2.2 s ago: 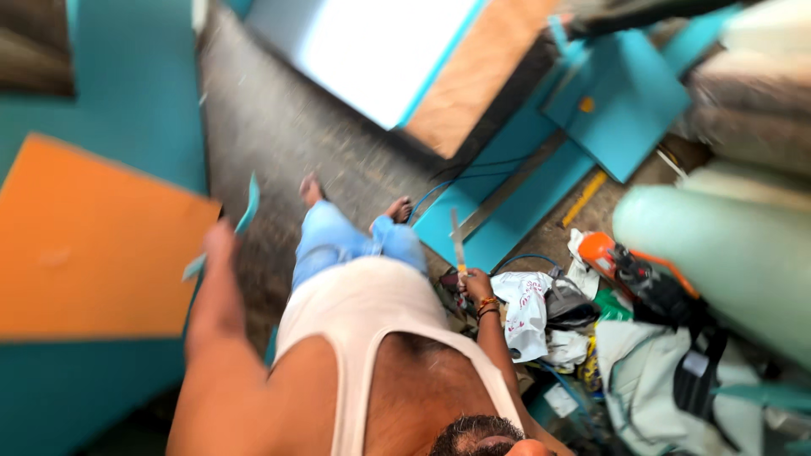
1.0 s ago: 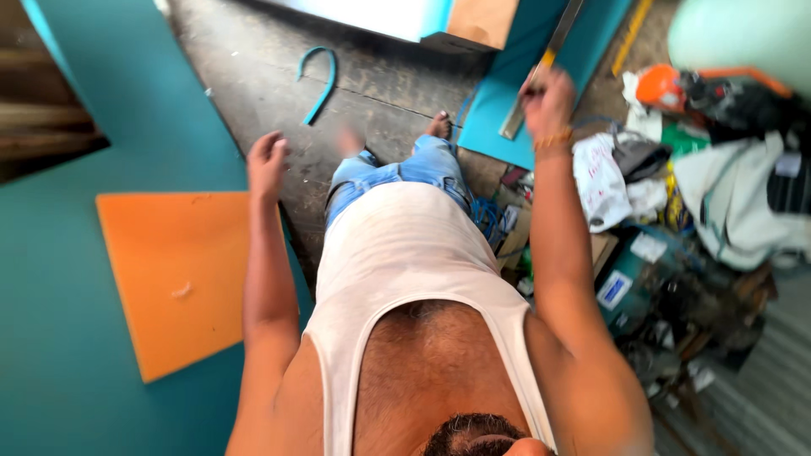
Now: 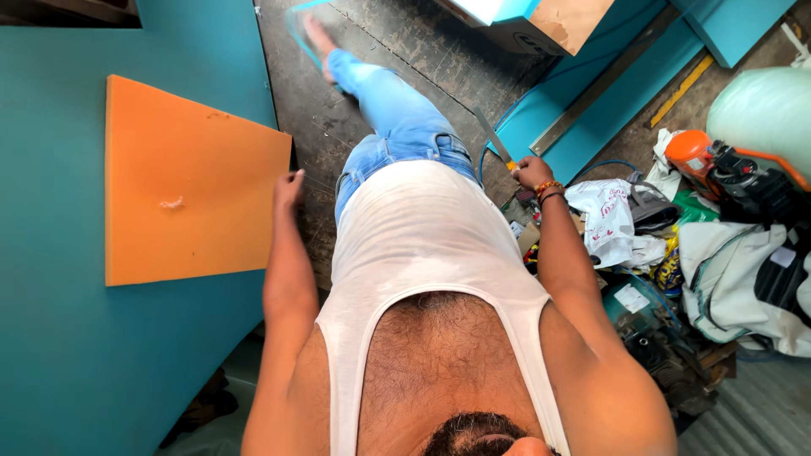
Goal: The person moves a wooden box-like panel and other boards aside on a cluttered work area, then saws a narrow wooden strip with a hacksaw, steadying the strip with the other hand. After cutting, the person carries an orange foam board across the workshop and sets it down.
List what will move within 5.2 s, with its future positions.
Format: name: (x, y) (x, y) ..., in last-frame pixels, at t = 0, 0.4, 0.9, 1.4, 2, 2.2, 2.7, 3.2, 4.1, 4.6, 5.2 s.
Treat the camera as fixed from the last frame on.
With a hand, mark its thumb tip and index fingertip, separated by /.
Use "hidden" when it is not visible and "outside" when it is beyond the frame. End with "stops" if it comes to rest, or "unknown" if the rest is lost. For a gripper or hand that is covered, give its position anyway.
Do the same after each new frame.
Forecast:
orange foam board: (188, 187) (188, 187) (188, 187) (188, 187) (188, 187) (188, 187) (188, 187) (188, 187) (188, 187) (230, 220) (230, 179)
hacksaw blade with yellow grip: (494, 139) (483, 80) (502, 152) (507, 157) (522, 201) (523, 185) (529, 195) (598, 71) outside outside hidden
left hand: (305, 164)/(305, 174) (316, 169)/(317, 172) (320, 142)/(311, 151) (591, 320)/(602, 331) (610, 349)/(638, 346) (485, 180)/(485, 161) (365, 203)/(361, 215) (390, 195)/(381, 188) (243, 236)/(227, 242) (151, 249)/(117, 257) (223, 240)/(205, 231)
right hand: (508, 170)/(515, 168) (500, 126)/(505, 123) (505, 188)/(507, 183) (505, 194)/(507, 188) (508, 220)/(509, 218) (507, 210)/(508, 207) (499, 208)/(499, 209) (555, 109)/(561, 99) (508, 136)/(510, 135) (463, 249)/(468, 243) (540, 195)/(545, 188)

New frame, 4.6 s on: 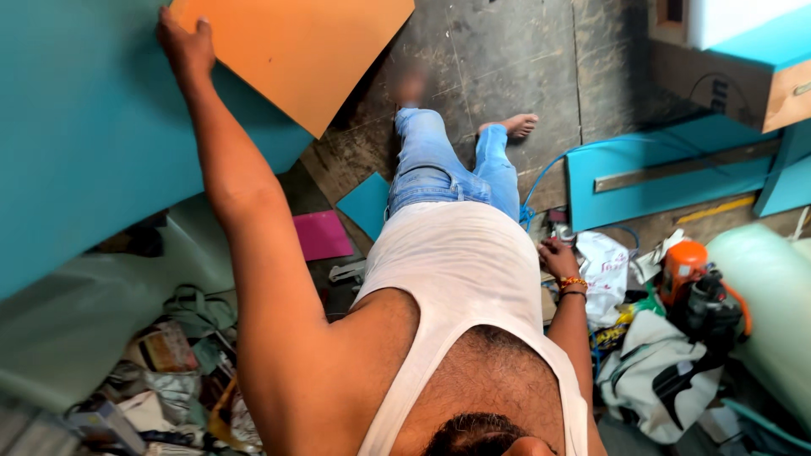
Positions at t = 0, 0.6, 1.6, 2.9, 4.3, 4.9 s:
orange foam board: (302, 48) (360, 5) (514, 204) (503, 213) (594, 234) (644, 287)
left hand: (204, 12)/outside (322, 67)/(312, 43) (390, 199)/(406, 179) (441, 251)/(473, 232) (346, 132)/(339, 118) (364, 135)/(359, 124)
right hand: (537, 237)/(538, 233) (652, 232)/(658, 229) (506, 254)/(506, 240) (508, 233)/(507, 224) (589, 279)/(594, 268) (641, 306)/(651, 292)

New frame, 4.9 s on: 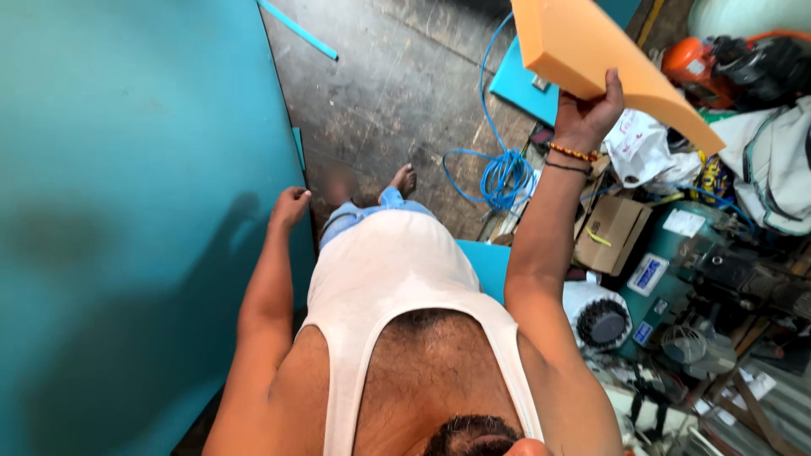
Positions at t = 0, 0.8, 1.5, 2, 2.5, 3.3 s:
orange foam board: (602, 61) (608, 51) (704, 46) outside hidden hidden
left hand: (312, 191)/(306, 191) (306, 205)/(303, 207) (307, 207)/(302, 209) (318, 221)/(312, 221) (327, 219)/(322, 221) (305, 208)/(297, 211)
right hand: (614, 71)/(611, 57) (614, 55)/(607, 45) (676, 13)/(669, 3) outside (446, 200)/(447, 196) (438, 200)/(439, 199)

